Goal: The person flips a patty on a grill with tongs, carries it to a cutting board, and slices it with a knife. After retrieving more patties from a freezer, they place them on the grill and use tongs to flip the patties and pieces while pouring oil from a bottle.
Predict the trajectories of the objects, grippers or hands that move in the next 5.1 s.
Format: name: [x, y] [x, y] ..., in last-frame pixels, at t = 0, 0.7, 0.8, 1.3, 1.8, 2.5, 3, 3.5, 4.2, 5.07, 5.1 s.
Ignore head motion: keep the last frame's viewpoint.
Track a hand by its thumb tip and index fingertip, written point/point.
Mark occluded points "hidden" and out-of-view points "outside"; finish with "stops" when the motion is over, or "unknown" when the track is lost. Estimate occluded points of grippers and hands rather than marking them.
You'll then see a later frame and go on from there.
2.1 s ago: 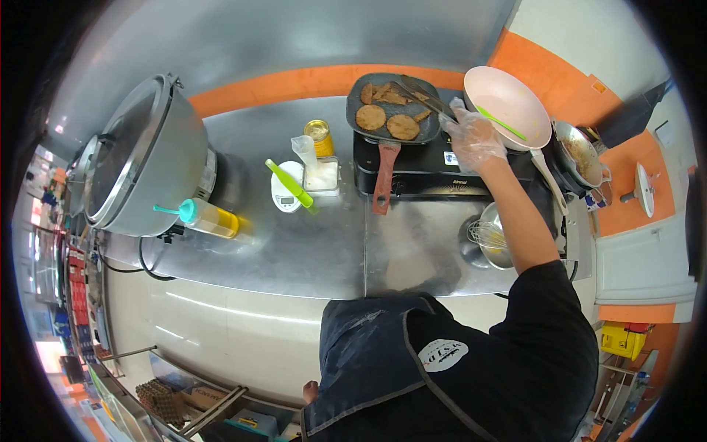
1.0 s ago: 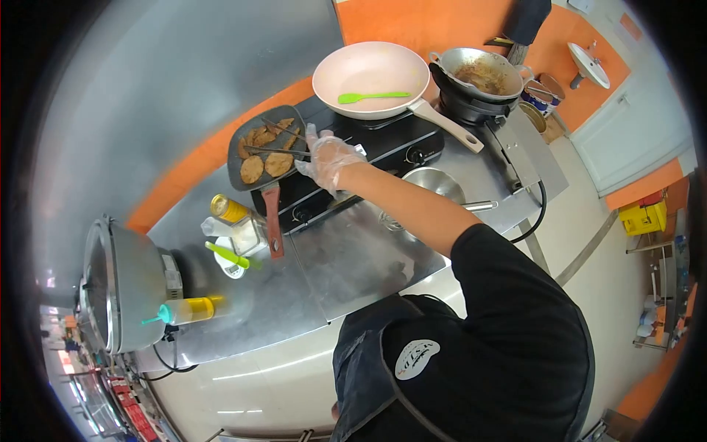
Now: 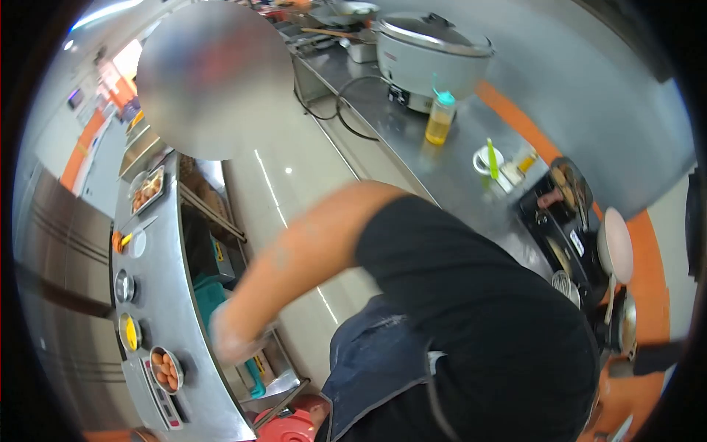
metal tongs: [579, 197] [579, 197] [579, 197] [579, 197] [579, 197] [579, 197] [579, 197] [577, 194] [591, 206] [577, 188] [577, 189]
left hand: [324, 395]/[326, 396] [329, 388]/[330, 389] [320, 379]/[319, 381] [318, 343]/[317, 342] [346, 275]/[348, 272] [344, 260]/[344, 263] [348, 242]/[347, 244] [339, 246]/[337, 249] [341, 255]/[339, 258] stops
right hand: [233, 349]/[241, 347] [290, 330]/[293, 327] [326, 302]/[324, 300] [471, 273]/[469, 269] [575, 221]/[584, 220] [570, 216]/[575, 224] [535, 225]/[536, 229] [581, 206]/[589, 216] [598, 214]/[597, 221] [585, 196]/[581, 199] [584, 197]/[580, 200]

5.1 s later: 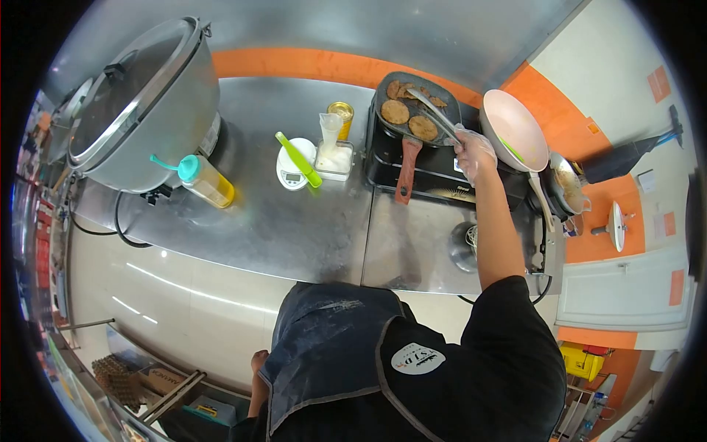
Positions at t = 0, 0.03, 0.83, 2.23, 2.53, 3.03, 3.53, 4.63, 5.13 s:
metal tongs: [437, 117] [437, 117] [463, 113] [459, 123] [448, 114] [472, 112] [451, 115] [443, 117] [442, 112]
right hand: [458, 127]/[454, 136] [457, 128]/[453, 136] [477, 139]/[490, 124] [488, 141]/[489, 147] [465, 135]/[466, 132] [492, 136]/[497, 131] [476, 137]/[476, 139] [467, 140]/[474, 127] [462, 134]/[469, 125]

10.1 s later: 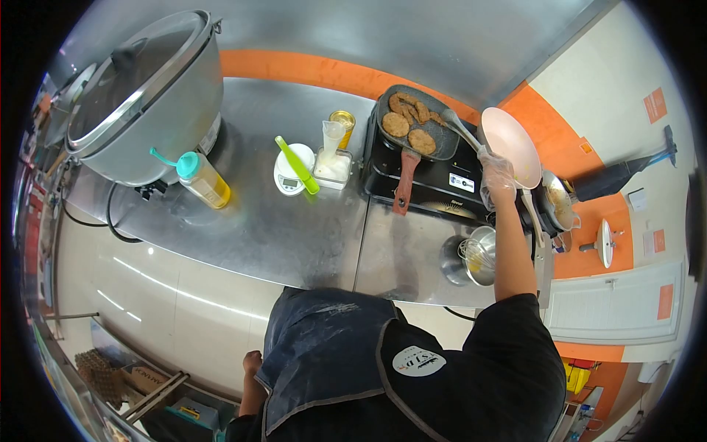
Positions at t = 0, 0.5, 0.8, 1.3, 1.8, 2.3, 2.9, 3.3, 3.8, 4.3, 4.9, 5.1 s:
metal tongs: [464, 130] [433, 117] [427, 120] [436, 119] [465, 135] [457, 129] [448, 131] [439, 148] [435, 150] [437, 144] [466, 160] [463, 157]
right hand: [477, 151]/[485, 156] [449, 136]/[460, 125] [439, 139]/[452, 126] [457, 139]/[455, 139] [488, 155]/[486, 161] [473, 155]/[474, 155] [468, 163]/[473, 154] [474, 164]/[478, 174] [457, 177]/[464, 161] [459, 164]/[466, 153] [505, 174]/[505, 174] [500, 175]/[498, 175]

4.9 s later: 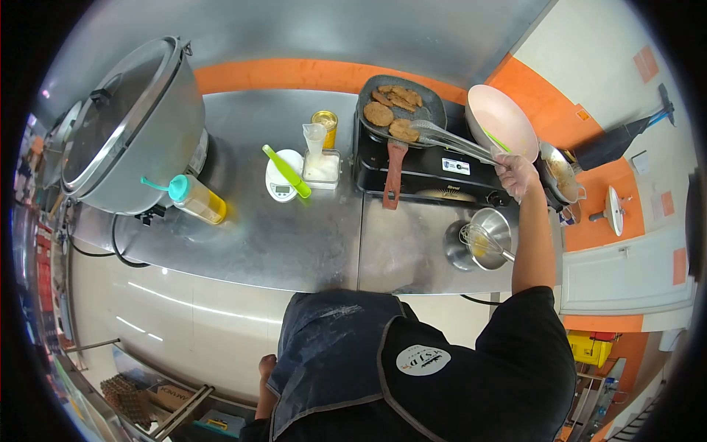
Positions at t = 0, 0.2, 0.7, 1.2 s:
metal tongs: [455, 143] [452, 140] [455, 132] [442, 115]
right hand: [497, 153]/[497, 153] [493, 154]/[490, 154] [488, 163]/[492, 151] [467, 142]/[475, 132]

